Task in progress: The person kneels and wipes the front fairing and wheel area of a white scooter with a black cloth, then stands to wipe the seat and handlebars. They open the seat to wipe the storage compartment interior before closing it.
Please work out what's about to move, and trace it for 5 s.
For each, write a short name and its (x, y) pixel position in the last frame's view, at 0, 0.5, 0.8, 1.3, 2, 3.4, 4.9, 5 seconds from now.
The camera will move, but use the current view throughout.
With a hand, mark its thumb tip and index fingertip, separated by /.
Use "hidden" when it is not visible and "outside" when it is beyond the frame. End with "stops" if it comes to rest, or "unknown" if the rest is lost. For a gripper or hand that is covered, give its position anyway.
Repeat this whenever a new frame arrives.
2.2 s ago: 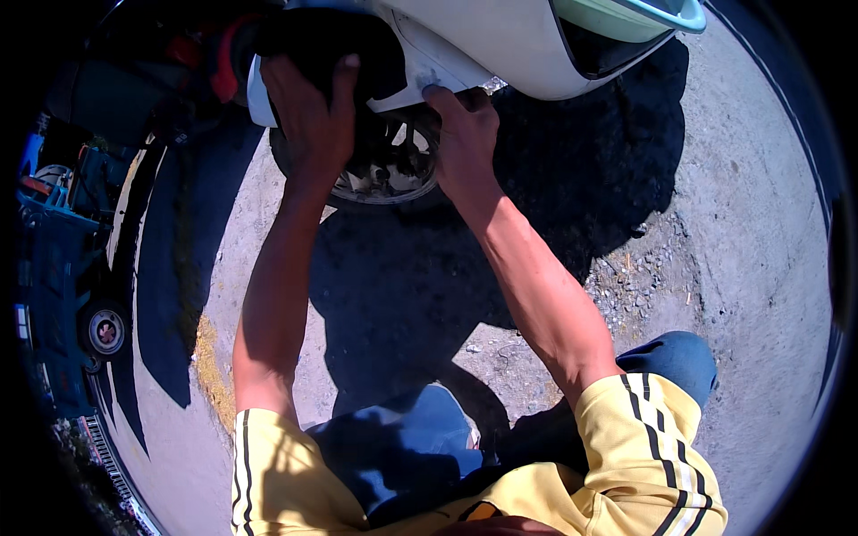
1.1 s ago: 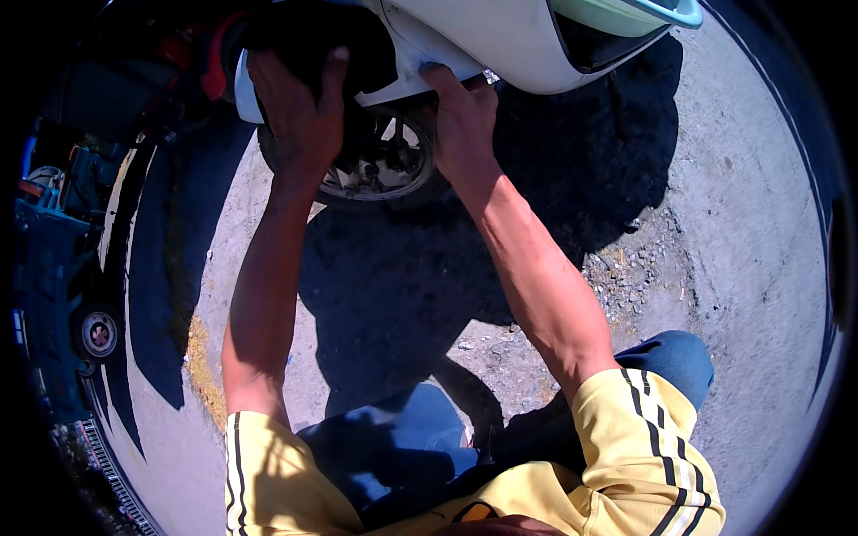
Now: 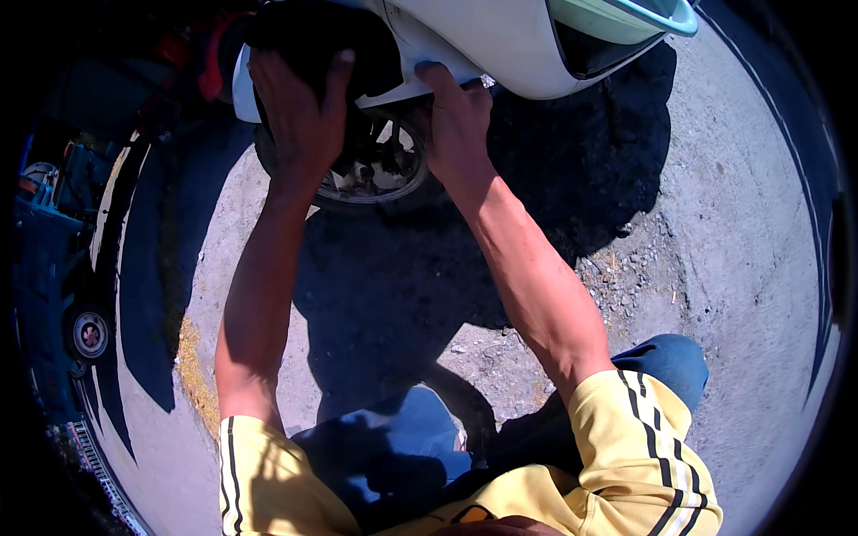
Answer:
black cloth: (326, 48) (336, 51) (334, 50) (340, 82) (360, 64) (370, 108) (359, 85) (366, 76)
left hand: (358, 57)/(280, 35) (365, 66)/(286, 44) (370, 69)/(291, 41) outside (403, 52)/(290, 23) outside/(270, 8) (417, 15)/outside (441, 47)/outside
right hand: (422, 71)/(425, 58) (427, 71)/(428, 60) (422, 58)/(431, 47) (445, 49)/(431, 50) (435, 70)/(428, 73) (484, 61)/(460, 66) (511, 103)/(489, 102) (510, 105)/(489, 105)

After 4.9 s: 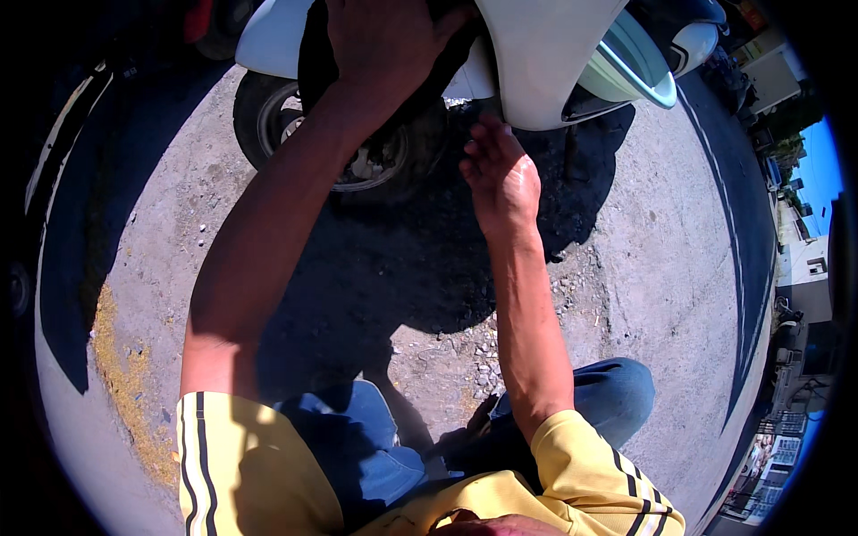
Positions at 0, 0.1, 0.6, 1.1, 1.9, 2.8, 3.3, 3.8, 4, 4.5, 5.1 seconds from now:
black cloth: (382, 67) (396, 61) (401, 58) (398, 83) (356, 45) (359, 48) (362, 52) (348, 49) (359, 53) (353, 60) (366, 58)
left hand: (463, 23)/outside (470, 59)/outside (462, 67)/outside (456, 78)/outside (395, 44)/outside (380, 31)/outside (381, 33)/outside (371, 29)/outside (373, 25)/outside stops
right hand: (507, 126)/(485, 120) (506, 128)/(485, 122) (476, 129)/(480, 109) (458, 150)/(491, 114) (410, 138)/(435, 66) (412, 139)/(439, 69) (409, 145)/(440, 78) (390, 92)/(441, 34) (395, 90)/(447, 33) (403, 65)/(460, 11) (417, 58)/(476, 11)

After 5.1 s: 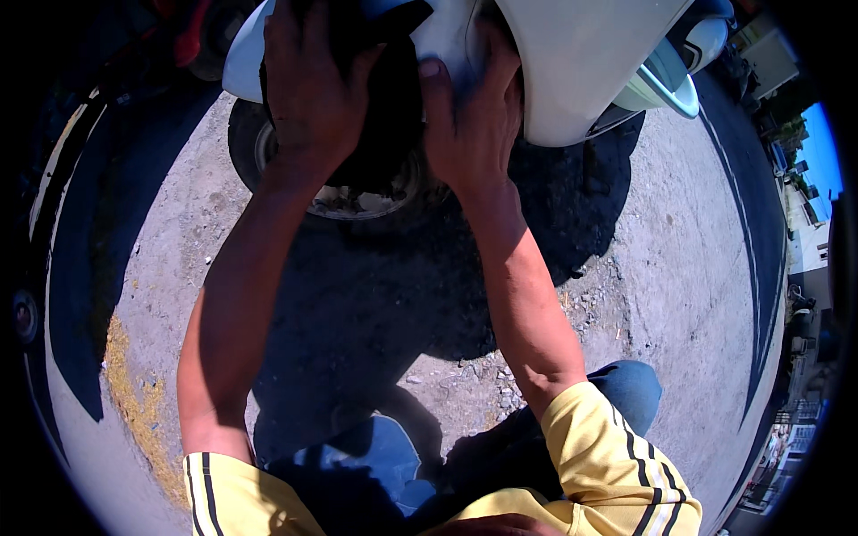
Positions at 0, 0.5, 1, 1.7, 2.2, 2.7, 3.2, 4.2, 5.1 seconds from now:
left hand: (372, 40)/outside (371, 41)/outside (369, 44)/outside (369, 43)/outside (365, 43)/outside (365, 44)/outside (366, 45)/outside (369, 54)/outside (370, 73)/(327, 8)
right hand: (420, 78)/(484, 19) (428, 71)/(489, 19) (418, 82)/(486, 26) (417, 66)/(488, 16) (416, 77)/(481, 26) (415, 75)/(485, 20) (418, 77)/(488, 25) (462, 40)/(497, 31) (457, 46)/(490, 33)

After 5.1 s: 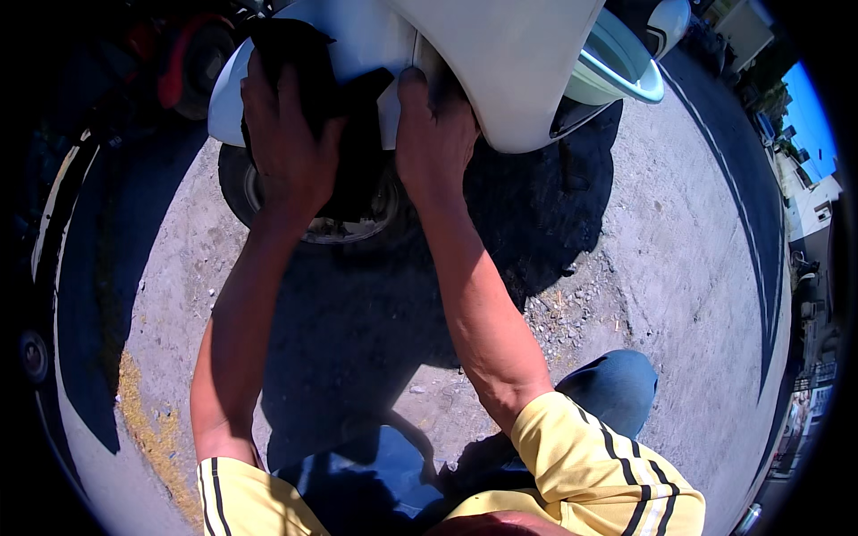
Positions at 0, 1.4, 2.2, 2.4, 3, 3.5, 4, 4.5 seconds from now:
black cloth: (324, 114) (261, 104) (264, 103) (252, 113) (404, 117) (613, 61) (528, 46) (553, 29)
left hand: (337, 105)/(290, 52) (247, 25)/(229, 35) (271, 45)/(248, 43) (243, 37)/(226, 49) (412, 138)/(376, 73) outside (542, 76)/(535, 39) outside
right hand: (408, 72)/(441, 52) (456, 166)/(448, 159) (523, 192)/(514, 194) (453, 217)/(444, 209) (483, 269)/(485, 192) (664, 87)/(653, 58) (630, 287)/(639, 241) (624, 341)/(630, 308)

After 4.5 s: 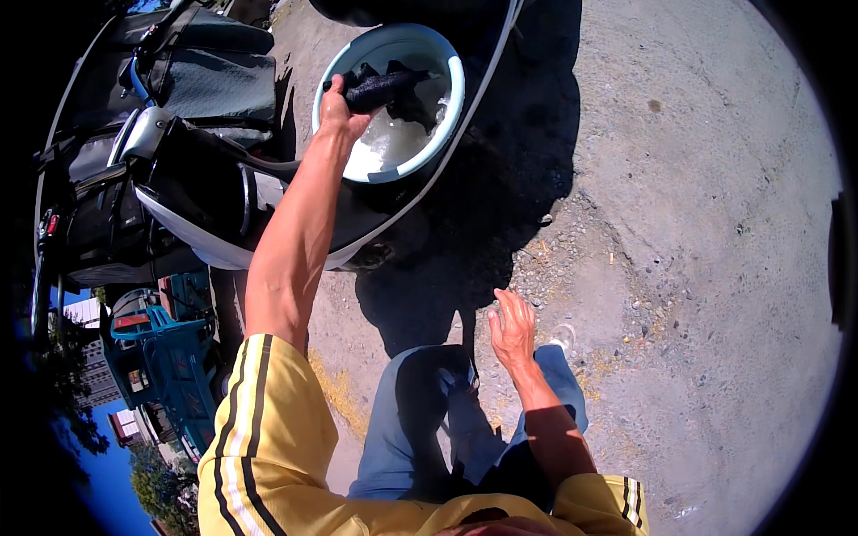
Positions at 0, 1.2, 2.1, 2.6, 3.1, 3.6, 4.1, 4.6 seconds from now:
black cloth: (386, 91) outside outside outside outside outside outside outside
left hand: (340, 70)/(356, 72) outside outside outside outside outside outside outside
right hand: (495, 313)/(500, 290) outside outside outside outside outside outside outside

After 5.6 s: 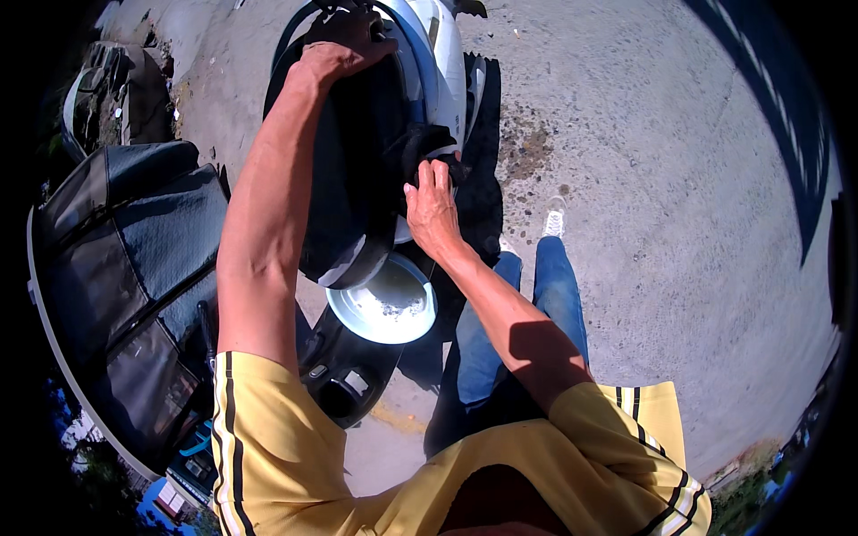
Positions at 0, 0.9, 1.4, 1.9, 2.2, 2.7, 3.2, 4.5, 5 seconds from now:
black cloth: (426, 154) (419, 173) (437, 134) (422, 187) (451, 111) (453, 84) (454, 163) (426, 79) (413, 27)
left hand: (387, 47)/(369, 31) (334, 191)/(297, 177) (328, 201)/(291, 184) (326, 197)/(290, 181) (325, 187)/(292, 168) (320, 205)/(287, 185) (314, 219)/(275, 200) (325, 217)/(285, 203) (321, 216)/(283, 199)
right hand: (407, 190)/(419, 162) (419, 199)/(419, 169) (409, 161)/(434, 124) (392, 209)/(425, 172) (424, 125)/(451, 94) (426, 97)/(451, 70) (440, 162)/(444, 141) (420, 117)/(400, 96) (412, 59)/(400, 43)

